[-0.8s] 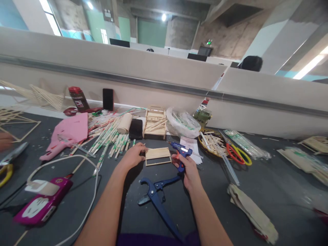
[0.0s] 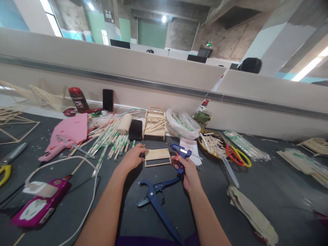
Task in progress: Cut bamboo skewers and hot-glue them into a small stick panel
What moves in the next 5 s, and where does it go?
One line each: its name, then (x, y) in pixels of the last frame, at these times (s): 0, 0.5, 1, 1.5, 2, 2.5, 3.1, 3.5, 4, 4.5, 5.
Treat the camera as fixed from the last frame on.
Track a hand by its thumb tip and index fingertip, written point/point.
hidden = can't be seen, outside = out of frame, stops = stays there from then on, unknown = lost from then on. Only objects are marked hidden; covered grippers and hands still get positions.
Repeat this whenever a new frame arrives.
blue hot glue gun: (181, 153) (181, 152) (183, 152) (182, 149) (181, 149) (183, 149) (189, 150) (190, 150) (190, 149) (187, 151) (186, 151)
left hand: (143, 160)/(149, 155) (143, 160)/(149, 156) (141, 155)/(148, 153) (142, 160)/(149, 156) (144, 160)/(149, 156) (144, 160)/(149, 155) (149, 159)/(152, 149) (160, 157)/(162, 158) (158, 153)/(160, 153) (144, 156)/(145, 154) (146, 159)/(148, 155)
right hand: (178, 156)/(177, 155) (178, 156)/(176, 155) (180, 154)/(180, 153) (178, 152)/(178, 151) (178, 152)/(177, 151) (180, 152)/(180, 151) (185, 152)/(185, 151) (186, 152)/(185, 151) (188, 151)/(186, 151) (184, 152)/(183, 152) (182, 153)/(181, 153)

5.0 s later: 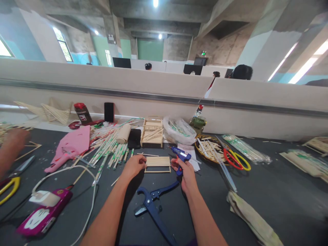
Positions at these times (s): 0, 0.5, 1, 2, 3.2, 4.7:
left hand: (144, 166)/(146, 163) (145, 163)/(147, 161) (162, 175)/(164, 161) (143, 156)/(144, 158) (156, 167)/(157, 169) (155, 167)/(155, 169)

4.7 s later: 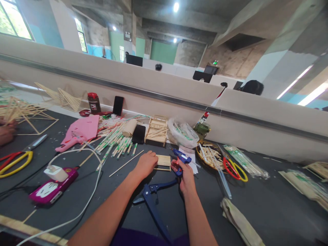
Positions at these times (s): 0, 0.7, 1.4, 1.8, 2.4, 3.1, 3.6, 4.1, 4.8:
blue hot glue gun: (182, 159) (182, 158) (182, 158) (182, 158) (183, 159) (201, 160) (203, 159) (202, 158) (191, 161)
long bamboo skewer: (126, 163) (126, 163) (126, 163) (126, 163) (126, 163) (132, 159) (140, 157) (141, 155) (149, 157)
short bamboo skewer piece: hidden hidden hidden hidden (146, 152) (139, 154) (143, 155) (144, 153) (155, 152)
left hand: (156, 163)/(155, 165) (156, 163)/(155, 166) (154, 162)/(153, 164) (155, 162)/(154, 164) (140, 155)/(141, 157) (137, 156)/(136, 156) (138, 158)/(138, 158) (140, 157)/(138, 158) (150, 157)/(150, 157)
right hand: (178, 159)/(178, 160) (178, 159)/(178, 160) (178, 160)/(178, 160) (178, 160)/(178, 160) (180, 160)/(180, 160) (195, 161)/(196, 161) (199, 161)/(200, 164) (199, 161)/(201, 164) (194, 164)/(193, 167)

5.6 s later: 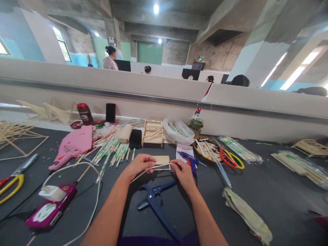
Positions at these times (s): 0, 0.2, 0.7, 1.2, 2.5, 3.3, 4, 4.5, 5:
long bamboo skewer: (150, 168) (155, 162) (150, 141) (152, 140) (152, 136) (149, 161) (156, 156) (156, 159) (154, 161)
short bamboo skewer piece: (149, 152) (147, 151) (137, 146) (136, 144) (133, 141) hidden hidden hidden hidden
left hand: (157, 164)/(156, 163) (151, 154)/(152, 154) (139, 150)/(141, 151) (140, 150)/(140, 151) (133, 146)/(137, 143) (153, 159)/(156, 159) (140, 154)/(141, 155) (138, 156)/(139, 155) (137, 159)/(139, 156)
right hand: (172, 164)/(169, 164) (173, 162)/(171, 163) (176, 161)/(174, 160) (173, 163)/(170, 162) (153, 129)/(154, 130) (163, 156)/(161, 156) (174, 157)/(171, 158) (176, 160)/(172, 161) (173, 165)/(169, 166)

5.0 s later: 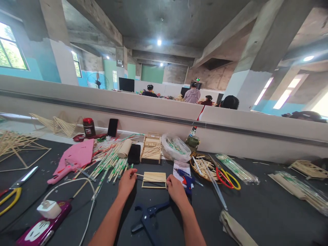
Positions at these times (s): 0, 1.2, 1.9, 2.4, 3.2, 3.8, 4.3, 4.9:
left hand: (135, 175)/(137, 171) (135, 173)/(137, 170) (138, 180)/(140, 178) (138, 178)/(139, 180) (138, 179)/(139, 180) (136, 181)/(136, 182) stops
right hand: (170, 182)/(167, 184) (169, 180)/(166, 182) (173, 181)/(170, 183) (170, 182)/(168, 184) (165, 180)/(164, 182) (162, 180)/(161, 182) stops

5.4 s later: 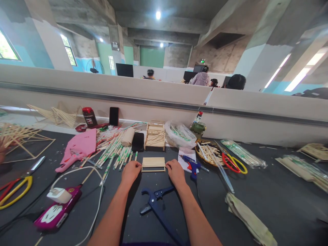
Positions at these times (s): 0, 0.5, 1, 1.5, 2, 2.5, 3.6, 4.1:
left hand: (140, 167)/(142, 168) (140, 167)/(142, 168) (140, 167)/(142, 168) (140, 167)/(142, 168) (140, 167)/(142, 168) (140, 167)/(142, 168) (159, 168)/(159, 169) (158, 168)/(159, 169)

